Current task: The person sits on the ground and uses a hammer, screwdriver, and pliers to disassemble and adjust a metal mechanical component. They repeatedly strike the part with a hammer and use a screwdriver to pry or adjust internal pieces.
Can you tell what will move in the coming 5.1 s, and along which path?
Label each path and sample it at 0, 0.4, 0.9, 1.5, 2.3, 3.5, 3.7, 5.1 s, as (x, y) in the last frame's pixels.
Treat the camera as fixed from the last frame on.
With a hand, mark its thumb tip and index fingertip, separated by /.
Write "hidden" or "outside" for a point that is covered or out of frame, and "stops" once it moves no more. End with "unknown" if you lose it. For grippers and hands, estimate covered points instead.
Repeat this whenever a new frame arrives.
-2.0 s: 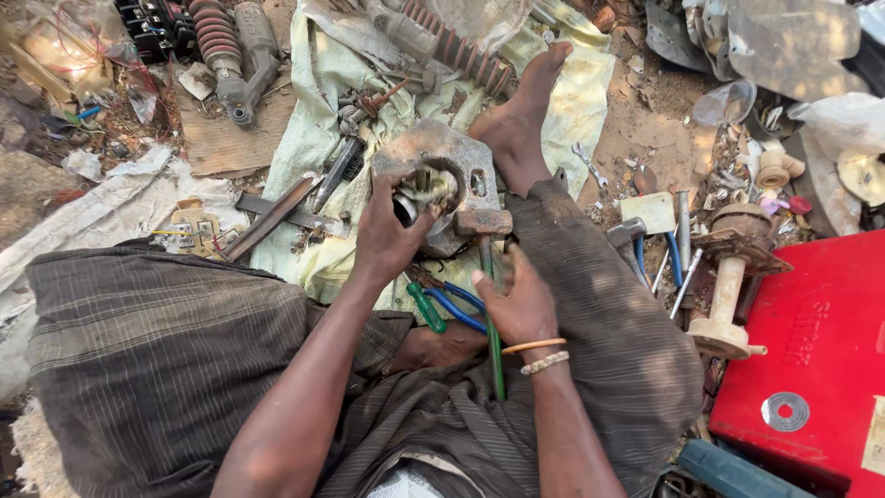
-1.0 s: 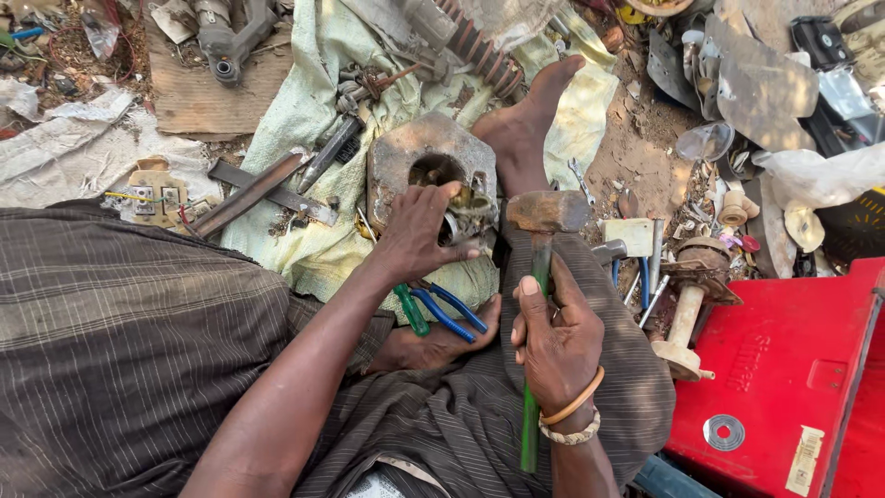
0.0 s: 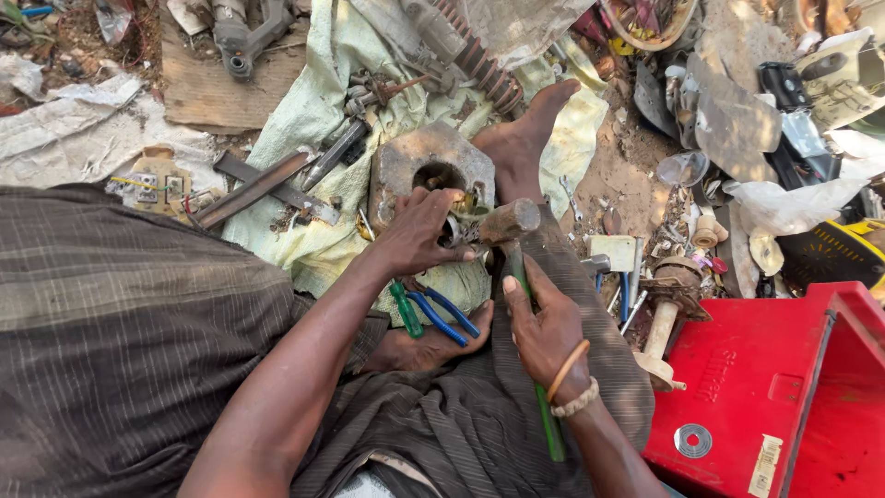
metal carburetor body: (463, 221) (471, 227) (466, 208) (445, 198) (396, 135) (450, 165) (453, 170) (554, 254)
green-handled hammer: (523, 297) (565, 322) (495, 331) (536, 331) stops
left hand: (474, 273)/(457, 203) (480, 274)/(458, 205) (482, 242)/(446, 181) (468, 229)/(428, 167) (415, 166)/(366, 131) (449, 228)/(423, 126) (454, 230)/(425, 126) (534, 323)/(567, 186)
right hand: (507, 268)/(518, 237) (557, 298)/(553, 278) (483, 303)/(486, 296) (484, 242)/(484, 237) (146, 367)/(136, 241) (454, 122)/(482, 58) (455, 132)/(486, 64) (609, 291)/(543, 223)

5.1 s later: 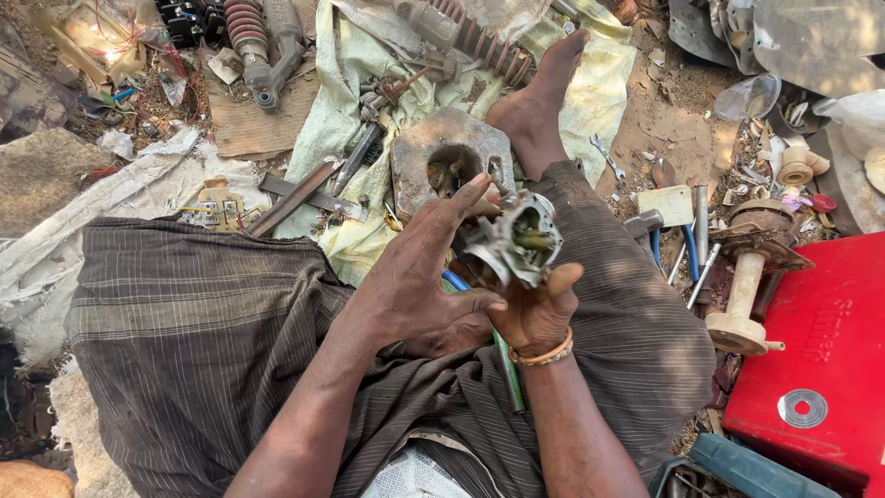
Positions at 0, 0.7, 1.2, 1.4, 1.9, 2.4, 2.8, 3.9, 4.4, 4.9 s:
metal carburetor body: (512, 242) (473, 208) (446, 232) (453, 249) (451, 253) (459, 237) (464, 239) (460, 184) (468, 168) (468, 173)
left hand: (500, 313)/(483, 175) (499, 259)/(435, 185) (417, 247)/(431, 186) (411, 238)/(448, 208) (410, 221)/(465, 232) (464, 268)/(433, 177) (488, 285)/(430, 169) (454, 199)/(466, 142) (452, 202)/(477, 133) (469, 210)/(471, 134)
right hand: (580, 269)/(513, 211) (534, 261)/(505, 198) (535, 269)/(583, 197) (510, 251)/(517, 210) (498, 249)/(502, 233) (513, 243)/(507, 230) (518, 243)/(511, 230) (463, 225)/(468, 214) (489, 223)/(492, 232) (442, 304)/(454, 289)

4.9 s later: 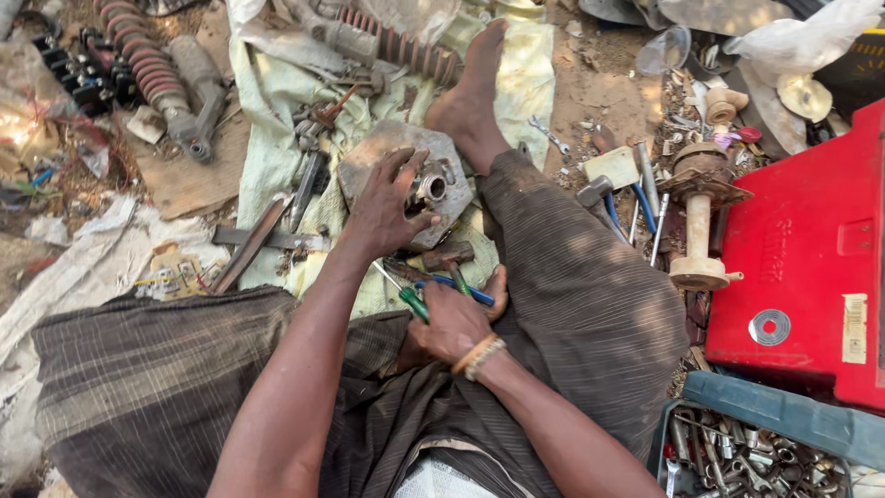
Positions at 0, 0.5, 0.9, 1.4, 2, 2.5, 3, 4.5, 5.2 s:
metal carburetor body: (426, 187) (411, 189) (396, 191) (396, 192) (398, 196) (393, 197) (382, 188) (404, 197) (399, 182)
green-handled screwdriver: (408, 295) (548, 251) (539, 226) (537, 213) (507, 200) (535, 189) (580, 182) (501, 212) (506, 196)
left hand: (435, 222)/(421, 147) (437, 214)/(422, 158) (425, 208)/(415, 158) (426, 207)/(412, 159) (419, 209)/(414, 159) (417, 207)/(408, 160) (421, 206)/(400, 154) (429, 200)/(420, 154) (419, 200)/(415, 152)
right hand: (428, 319)/(437, 301) (524, 268)/(535, 259) (501, 248)/(508, 239) (502, 238)/(505, 226) (494, 220)/(484, 220) (511, 223)/(521, 198) (520, 209)/(534, 198) (489, 233)/(480, 234) (491, 242)/(491, 219)

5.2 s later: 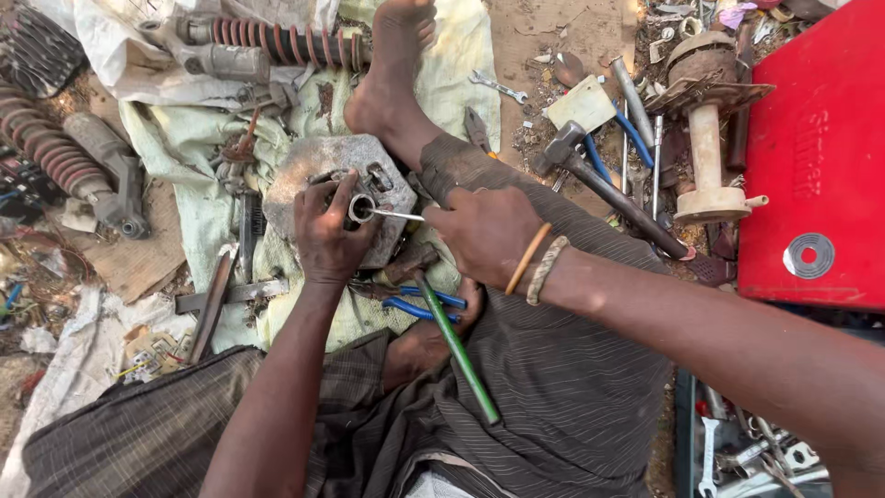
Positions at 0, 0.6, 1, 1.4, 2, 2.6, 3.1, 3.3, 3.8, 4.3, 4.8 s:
metal carburetor body: (359, 206) (355, 222) (350, 218) (354, 223) (368, 212) (359, 211) (363, 225) stops
green-handled screwdriver: (423, 219) (465, 235) (460, 223) (409, 209) (432, 208) (435, 202) (475, 259) (464, 256) (474, 274) (478, 287) (464, 289)
rusty flat metal bar: (213, 303) (213, 303) (213, 303) (213, 303) (213, 303) (213, 303) (213, 303) (213, 303) (213, 303) (237, 320) (239, 328)
left hand: (379, 221)/(353, 178) (379, 222)/(344, 187) (376, 222)/(341, 187) (375, 235)/(349, 195) (390, 224)/(365, 183) (389, 219)/(357, 180) (393, 243)/(361, 190) (396, 247)/(352, 184) (249, 258)/(238, 249) (264, 309)/(242, 304) (263, 294)/(236, 290)
right hand: (452, 250)/(446, 225) (440, 242)/(442, 225) (447, 252)/(437, 231) (433, 227)/(437, 237) (433, 225)/(437, 224) (491, 235)/(471, 202) (487, 277)/(487, 240) (485, 287)/(472, 253) (486, 294)/(488, 284) (490, 288)/(496, 275) (456, 304)/(463, 272)

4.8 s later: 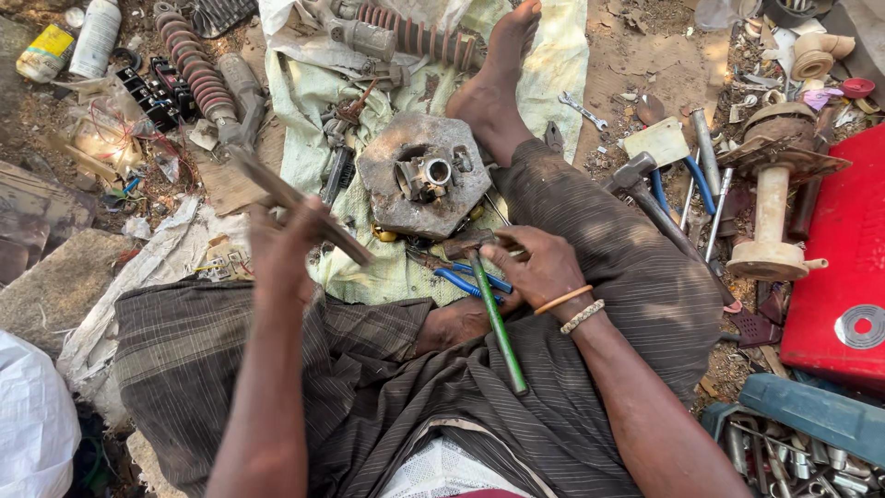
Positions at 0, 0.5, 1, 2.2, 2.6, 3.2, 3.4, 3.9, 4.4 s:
rusty flat metal bar: (300, 205) (398, 249) (224, 208) hidden hidden hidden hidden (246, 205) (253, 225)
T-handle socket wrench: (687, 202) (687, 202) (687, 202) (687, 202) (687, 202) (687, 202) (687, 202) (685, 178) (623, 181)
dark-handled sledge hammer: (661, 219) (661, 219) (661, 219) (661, 219) (664, 216) (600, 222) (638, 196) stops
left hand: (317, 202)/(293, 196) (388, 242)/(378, 228) (229, 196)/(210, 199) unknown
right hand: (484, 259)/(497, 236) (445, 310)/(443, 272) (447, 292)/(449, 266) (439, 263)/(442, 238) (698, 303)/(730, 295) (573, 330)/(583, 322) (618, 277)/(632, 264) (661, 221)/(684, 212) (502, 72)/(550, 43)

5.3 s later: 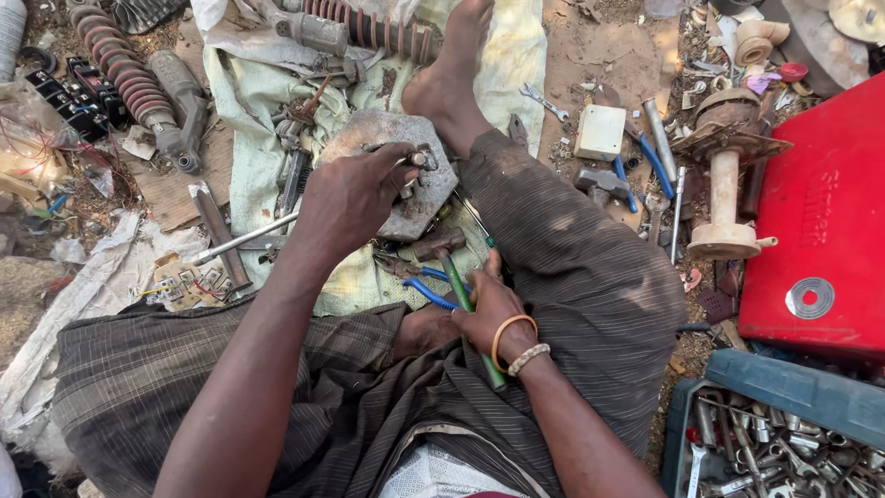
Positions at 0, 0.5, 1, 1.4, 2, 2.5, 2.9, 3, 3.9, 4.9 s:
green-handled hammer: (463, 297) (466, 303) (461, 307) (462, 307) (459, 302) (631, 303) (524, 288) (517, 287) (507, 290) (506, 295)
T-handle socket wrench: (270, 228) (335, 203) (337, 202) (338, 200) (332, 199) (269, 198) (261, 194) (266, 186) (332, 174) (341, 162)
left hand: (417, 173)/(411, 148) (419, 169)/(408, 148) (397, 181)/(411, 154) (401, 182)/(413, 155) (411, 180)/(416, 162) (421, 178)/(413, 177) (401, 143)/(409, 126) (405, 148)/(408, 131) (408, 172)/(400, 153) (422, 180)/(380, 179)
right hand: (456, 315)/(474, 274) (438, 278)/(438, 280) (433, 274)/(437, 284) (433, 273)/(438, 284) (444, 271)/(443, 271) (584, 278)/(572, 285) (518, 283)/(531, 244) (512, 278)/(520, 243) (501, 272)/(491, 248) (498, 268)/(495, 243)

